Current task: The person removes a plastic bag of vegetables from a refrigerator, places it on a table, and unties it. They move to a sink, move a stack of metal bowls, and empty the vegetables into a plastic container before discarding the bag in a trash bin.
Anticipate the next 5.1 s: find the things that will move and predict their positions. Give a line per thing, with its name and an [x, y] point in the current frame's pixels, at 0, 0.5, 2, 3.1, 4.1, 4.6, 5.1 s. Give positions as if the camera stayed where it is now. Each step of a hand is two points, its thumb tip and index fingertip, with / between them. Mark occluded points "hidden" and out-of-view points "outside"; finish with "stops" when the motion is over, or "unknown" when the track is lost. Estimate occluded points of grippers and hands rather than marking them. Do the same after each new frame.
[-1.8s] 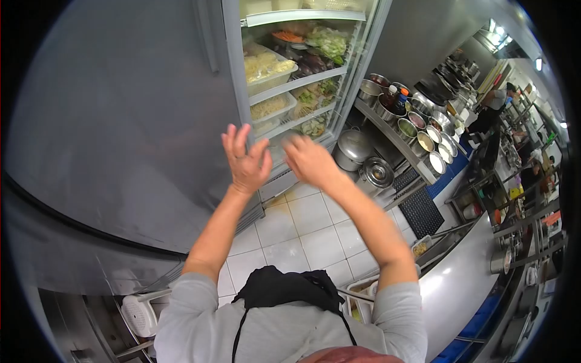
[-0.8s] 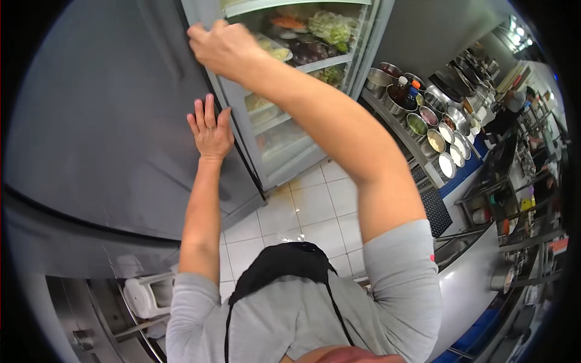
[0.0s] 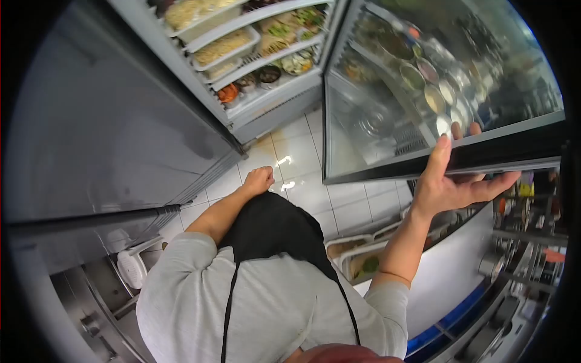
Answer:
glass refrigerator door: [427, 91] [415, 94] [399, 86] [409, 95] [403, 99] [371, 142] [286, 119]
clear plastic bag of cut vegetables: [298, 62] [298, 62] [306, 59] [302, 65] [306, 119] [278, 232] [262, 254]
left hand: [272, 180]/[268, 179] [304, 76]/[299, 74] [302, 57]/[292, 54] [294, 54]/[294, 54] [307, 117]/[305, 116] [281, 229]/[285, 227] [263, 262]/[266, 257]
right hand: [447, 137]/[517, 167] [484, 162]/[495, 170] [482, 146]/[480, 137] [495, 208]/[496, 194] [498, 179]/[504, 178] [466, 146]/[516, 176] [255, 165]/[297, 127]

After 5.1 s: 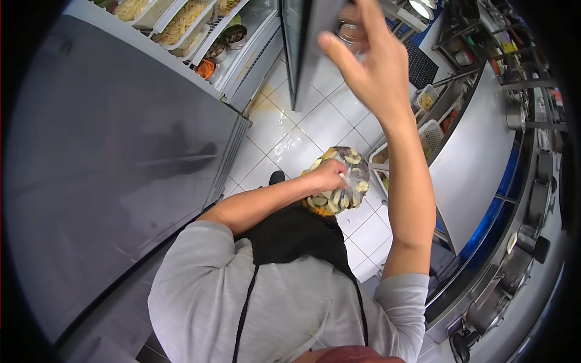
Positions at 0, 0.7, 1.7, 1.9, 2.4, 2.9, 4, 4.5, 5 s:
glass refrigerator door: [307, 27] [214, 32] stops
clear plastic bag of cut vegetables: [338, 181] [435, 211] [452, 190] [461, 193] [471, 189] [470, 198] [463, 186] [460, 182] [460, 182]
left hand: [344, 187]/[344, 181] [450, 192]/[451, 184] [450, 162]/[444, 163] [471, 180]/[468, 166] [460, 225]/[481, 214] [487, 163]/[486, 149] [464, 167]/[454, 140] [449, 164]/[445, 149] [445, 166]/[443, 150]
right hand: [342, 36]/outside [338, 266]/[340, 258] [459, 202]/[471, 205] [467, 202]/[476, 201] [465, 221]/[460, 212] [452, 214]/[475, 220] [469, 209]/[476, 205] [437, 219]/[445, 215] [437, 219]/[442, 216]

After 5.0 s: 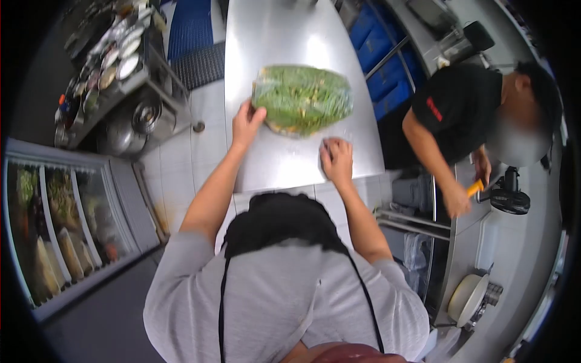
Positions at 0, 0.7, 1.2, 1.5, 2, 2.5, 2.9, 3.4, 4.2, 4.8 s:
left hand: [264, 111]/[255, 99] [274, 127]/[257, 98] [274, 127]/[256, 97] [273, 126]/[257, 98] [272, 126]/[257, 97] [283, 118]/[253, 90] [279, 110]/[258, 90] [271, 82]/[265, 72] [302, 113]/[307, 92] [293, 100]/[291, 97]
right hand: [323, 151]/[326, 143] [331, 148]/[334, 142] [332, 147]/[333, 143] [333, 145]/[332, 140] [333, 146]/[332, 141] [321, 125]/[360, 116] [315, 115]/[353, 103] [334, 89]/[351, 85] [307, 151]/[316, 141] [307, 154]/[311, 147]

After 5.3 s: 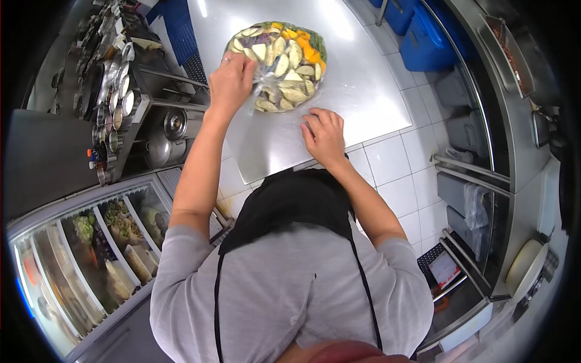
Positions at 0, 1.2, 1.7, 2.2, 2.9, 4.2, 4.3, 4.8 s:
clear plastic bag of cut vegetables: [277, 67] [266, 64] [248, 63] [243, 65] [236, 72] [228, 64] [224, 66] [216, 70]
left hand: [252, 64]/[247, 62] [248, 85]/[257, 76] [244, 87]/[255, 77] [240, 79]/[250, 75] [236, 88]/[245, 78] [226, 87]/[228, 77] [220, 84]/[217, 77] [206, 69]/[200, 65]
right hand: [304, 126]/[307, 118] [250, 93]/[257, 83] [253, 93]/[257, 86] [242, 88]/[252, 77] [216, 90]/[223, 92] [229, 92]/[228, 91] [221, 93]/[220, 92] [222, 102]/[225, 109]

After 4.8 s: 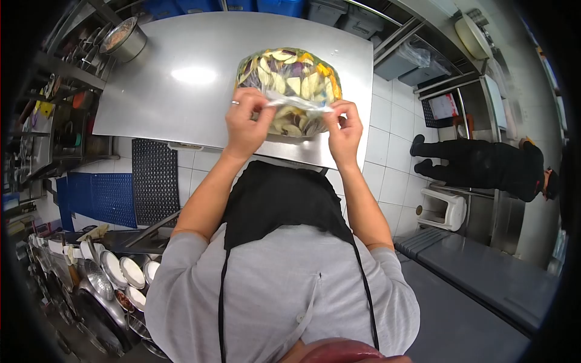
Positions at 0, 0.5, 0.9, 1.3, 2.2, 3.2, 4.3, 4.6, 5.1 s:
clear plastic bag of cut vegetables: [288, 93] [287, 96] [282, 102] [283, 95] [272, 94] [271, 92] [276, 96] [269, 96] [263, 102]
left hand: [270, 106]/[263, 105] [235, 90]/[238, 89] [247, 46]/[247, 49] [239, 57]/[246, 60] [205, 106]/[210, 89] [216, 117]/[218, 97] [200, 116]/[209, 97] [201, 134]/[185, 78] [192, 141]/[157, 80]
right hand: [325, 111]/[333, 113] [343, 96]/[341, 96] [323, 60]/[329, 69] [337, 64]/[334, 79] [296, 133]/[308, 127] [281, 97]/[273, 73] [312, 83]/[311, 70] [284, 120]/[277, 91] [293, 119]/[285, 93]

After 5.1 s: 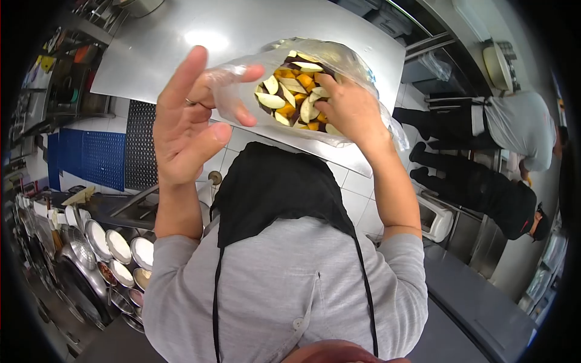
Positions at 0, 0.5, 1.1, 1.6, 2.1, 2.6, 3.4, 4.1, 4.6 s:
clear plastic bag of cut vegetables: [304, 93] [317, 87] [309, 95] [305, 102] [296, 105] [289, 106] [297, 98] [295, 96] [290, 96]
left hand: [224, 129]/[193, 42] [242, 61]/outside [394, 45]/[384, 41] [390, 46]/[388, 49] [352, 86]/[349, 73] [357, 76]/[348, 71] [321, 21]/[317, 23] [339, 76]/[326, 84] [345, 82]/[339, 81]
right hand: [321, 112]/[318, 82] [424, 88]/[424, 98] [390, 74]/[392, 75] [361, 82]/[356, 88] [344, 51]/[339, 50] [355, 76]/[344, 83] [361, 88]/[354, 98] [373, 88]/[370, 86] [308, 96]/[304, 102]

